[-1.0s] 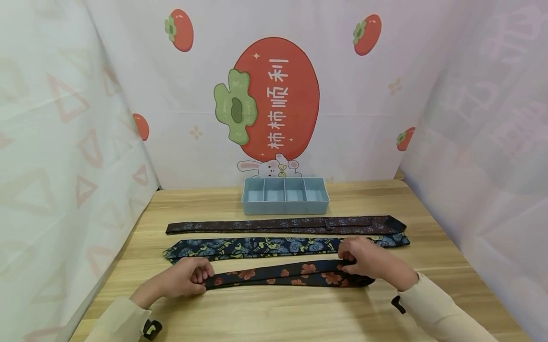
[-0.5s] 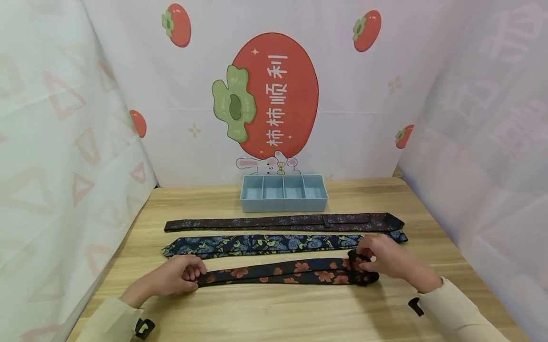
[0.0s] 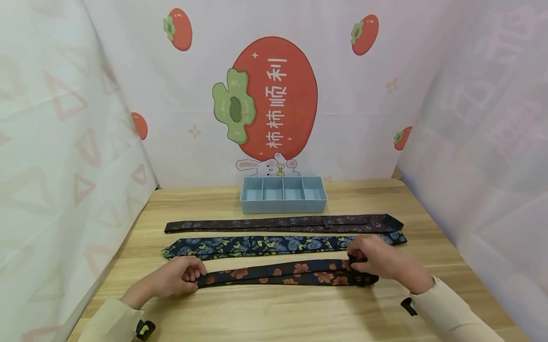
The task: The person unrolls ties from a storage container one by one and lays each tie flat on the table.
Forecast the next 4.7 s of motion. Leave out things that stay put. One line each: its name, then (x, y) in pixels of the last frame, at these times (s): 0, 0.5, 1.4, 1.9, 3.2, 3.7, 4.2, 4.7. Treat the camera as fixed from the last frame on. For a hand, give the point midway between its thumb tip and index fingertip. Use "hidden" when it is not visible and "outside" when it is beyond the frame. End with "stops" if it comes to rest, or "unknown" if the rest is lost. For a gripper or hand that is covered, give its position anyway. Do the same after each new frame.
left hand: (201, 285) (199, 285) (193, 286) (182, 284) (178, 284) (178, 284) (175, 284) (169, 285)
right hand: (351, 266) (348, 272) (366, 263) (364, 263) (380, 263) (407, 258) (390, 261) (392, 262)

